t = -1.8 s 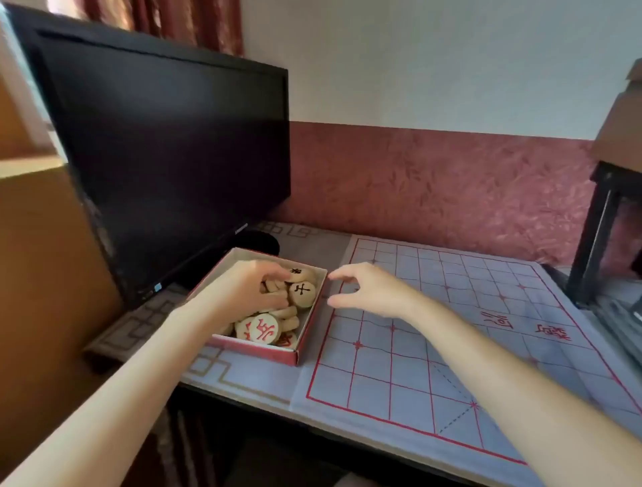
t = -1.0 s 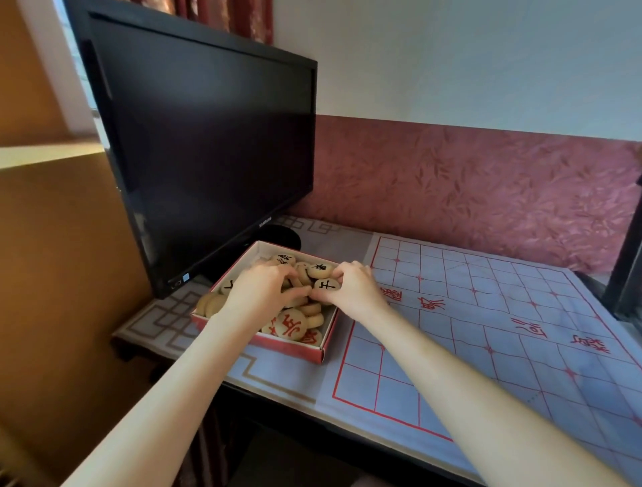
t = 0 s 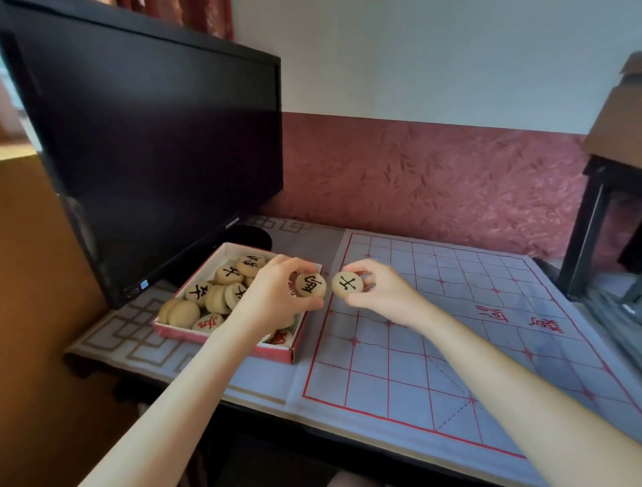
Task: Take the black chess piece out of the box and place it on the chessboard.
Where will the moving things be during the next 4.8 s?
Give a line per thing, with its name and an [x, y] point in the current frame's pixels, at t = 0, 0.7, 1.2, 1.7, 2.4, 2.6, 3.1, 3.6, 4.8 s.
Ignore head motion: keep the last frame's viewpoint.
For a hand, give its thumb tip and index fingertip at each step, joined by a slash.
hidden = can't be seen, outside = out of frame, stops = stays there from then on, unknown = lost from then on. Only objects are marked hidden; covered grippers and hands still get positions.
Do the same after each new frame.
black horse (馬) chess piece: [310, 285] [391, 384] [362, 402] [346, 400] stops
black advisor (士) chess piece: [347, 284] [458, 399] [437, 424] [435, 429] stops
red soldier (兵) chess piece: [259, 328] [259, 328] [259, 328] [259, 328] [259, 328] [258, 327] [269, 326] [259, 314] [519, 352]
black chariot (車) chess piece: [293, 271] [293, 271] [293, 271] [293, 271] [293, 271] [293, 271] [297, 273] [302, 271] [612, 407]
left hand: [325, 301]/[320, 268] [409, 411]/[402, 363] [382, 430]/[377, 376] [364, 426]/[360, 371] [272, 343]/[268, 311] [273, 335]/[253, 298] [290, 336]/[272, 304] [281, 323]/[268, 293] [537, 371]/[525, 330]
right hand: [344, 299]/[339, 272] [459, 422]/[442, 378] [439, 447]/[421, 401] [430, 437]/[413, 388] [357, 347]/[340, 325] [329, 311]/[317, 292] [286, 276]/[297, 249] [287, 278]/[297, 258] [621, 426]/[612, 385]

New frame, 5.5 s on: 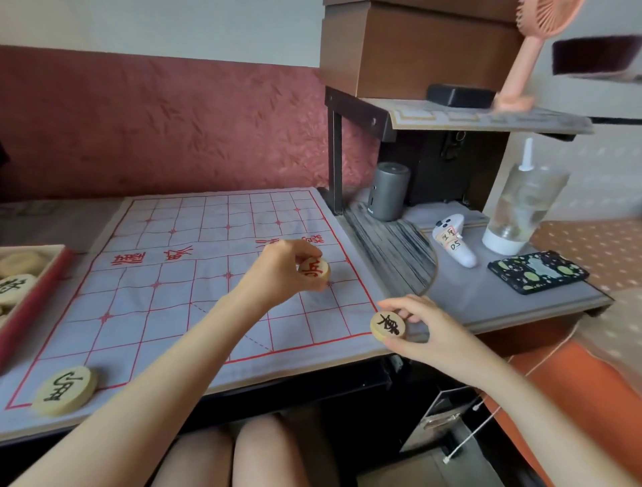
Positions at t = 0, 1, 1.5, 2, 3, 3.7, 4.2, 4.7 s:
red soldier (兵) chess piece: [313, 269] [312, 207] [322, 214] stops
black horse (馬) chess piece: hidden hidden hidden hidden hidden hidden outside [109, 250]
black general (將) chess piece: [12, 288] [12, 288] [12, 288] [12, 288] [12, 288] [12, 287] [33, 250] [195, 283]
left hand: [326, 280]/[321, 253] [322, 214]/[311, 199] [329, 223]/[320, 206] [309, 200]/[298, 187] outside outside outside [127, 264]/[119, 232]
right hand: [383, 345]/[376, 310] [353, 240]/[345, 229] [349, 245]/[340, 233] [335, 238]/[326, 226] [46, 266]/[44, 248] outside/[18, 268] [17, 270]/[23, 235] [188, 305]/[178, 271]

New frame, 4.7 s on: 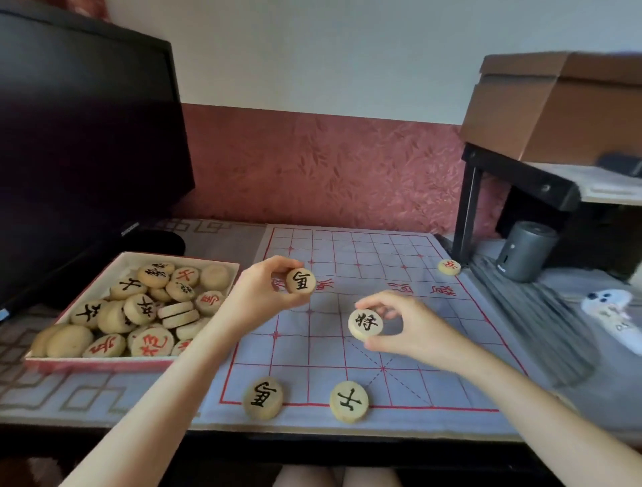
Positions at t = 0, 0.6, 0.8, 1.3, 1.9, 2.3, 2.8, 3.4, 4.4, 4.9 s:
black horse (馬) chess piece: [300, 281] [359, 313] [369, 318] [486, 376] [518, 404] stops
black general (將) chess piece: [365, 323] [396, 401] stops
left hand: [311, 295]/[305, 266] [370, 330]/[364, 297] [380, 337]/[373, 302] [500, 399]/[488, 361] [536, 432]/[514, 372] [479, 348]/[471, 330] [304, 304]/[307, 283] [153, 317]/[162, 294] [145, 321]/[140, 282] [157, 317]/[144, 278]
right hand: [362, 344]/[353, 309] [397, 428]/[384, 379] [401, 434]/[387, 374] [541, 357]/[528, 335] [556, 367]/[543, 344] [519, 345]/[507, 324] [379, 308]/[369, 291] [207, 302]/[207, 289] [151, 313]/[189, 291] [178, 317]/[194, 280]

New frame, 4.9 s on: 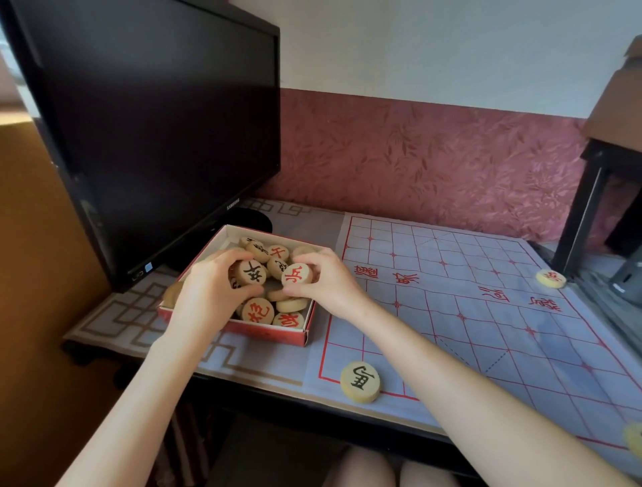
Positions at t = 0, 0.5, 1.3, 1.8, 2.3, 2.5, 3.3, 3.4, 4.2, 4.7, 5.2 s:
black soldier (卒) chess piece: [252, 272] [300, 268] [430, 295] [495, 310] [572, 324] [593, 327] [598, 340] stops
red soldier (兵) chess piece: [296, 276] [348, 274] [503, 307] [570, 323] outside outside [591, 302] [565, 290] [499, 270] stops
left hand: [262, 288]/[253, 250] [314, 284]/[303, 251] [447, 311]/[443, 281] [515, 326]/[504, 293] [593, 341]/[577, 312] [614, 344]/[597, 315] [544, 303]/[538, 292] [519, 291]/[513, 278] [454, 270]/[452, 261] [425, 272]/[427, 263] [300, 267]/[306, 251]
right hand: [279, 290]/[290, 257] [333, 290]/[339, 258] [491, 320]/[494, 288] [561, 334]/[560, 305] [633, 340]/[635, 313] outside [585, 308]/[588, 286] [557, 297]/[559, 278] [491, 276]/[498, 259] [445, 264]/[440, 248] [344, 260]/[337, 243]

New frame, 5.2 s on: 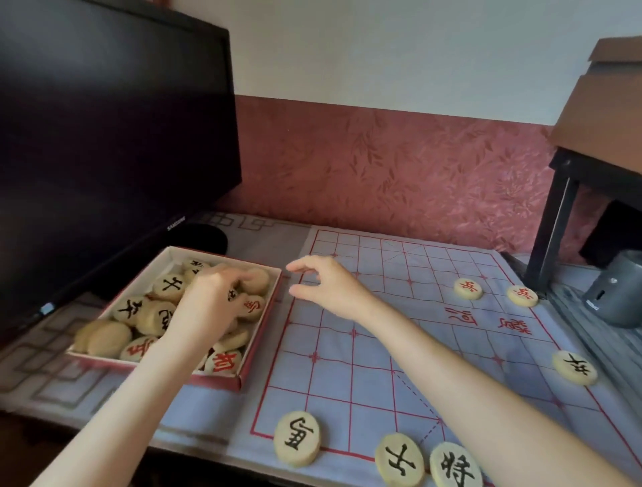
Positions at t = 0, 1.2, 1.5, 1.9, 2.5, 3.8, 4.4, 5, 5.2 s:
black cannon (炮) chess piece: [232, 295] [219, 293] [218, 292] [224, 289] [317, 299] [473, 352] [556, 395] stops
black soldier (卒) chess piece: hidden [253, 282] [252, 282] [261, 276] [416, 310] [501, 356] stops
left hand: [242, 295]/[251, 276] [230, 305]/[230, 266] [229, 304]/[228, 267] [236, 304]/[231, 267] [327, 314]/[323, 282] [487, 371]/[479, 331] [570, 423]/[557, 371] [489, 340]/[480, 315] [416, 319]/[414, 299]
right hand: [290, 287]/[285, 267] [244, 283]/[247, 271] [248, 290]/[254, 272] [251, 285]/[260, 265] [407, 322]/[409, 295] [551, 343]/[541, 322] [605, 375]/[592, 351] [554, 364]/[540, 340] [506, 351]/[494, 331]

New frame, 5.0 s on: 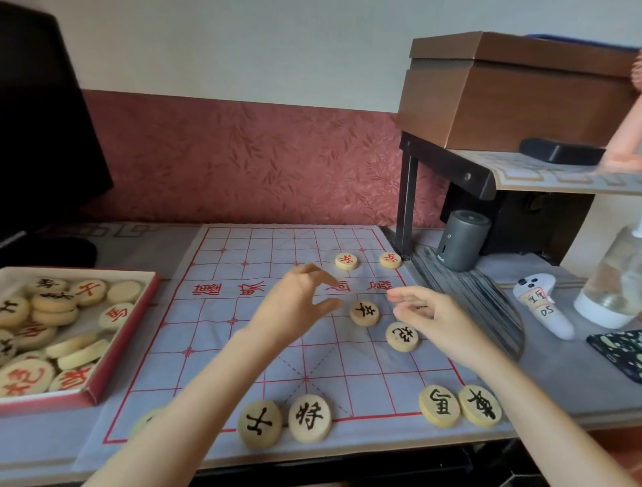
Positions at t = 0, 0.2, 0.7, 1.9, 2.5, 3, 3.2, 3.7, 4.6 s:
black cannon (炮) chess piece: outside outside outside outside [30, 309] [156, 300] [202, 302] [282, 329] [321, 347]
black elephant (象) chess piece: [54, 300] [54, 300] hidden [57, 304] [115, 280] [233, 289] [274, 292] [366, 361] [400, 412]
left hand: [342, 300]/[338, 281] [280, 293]/[280, 277] [117, 304]/[125, 287] outside/[11, 313] [48, 325]/[27, 286] [173, 320]/[163, 282] [219, 319]/[207, 286] [298, 347]/[289, 315] [336, 365]/[327, 329]
right hand: [393, 309]/[384, 292] [357, 306]/[348, 292] [215, 305]/[207, 290] [31, 306]/[60, 295] [100, 303]/[102, 265] [222, 313]/[222, 276] [262, 317]/[261, 279] [365, 390]/[347, 346] [396, 447]/[379, 385]

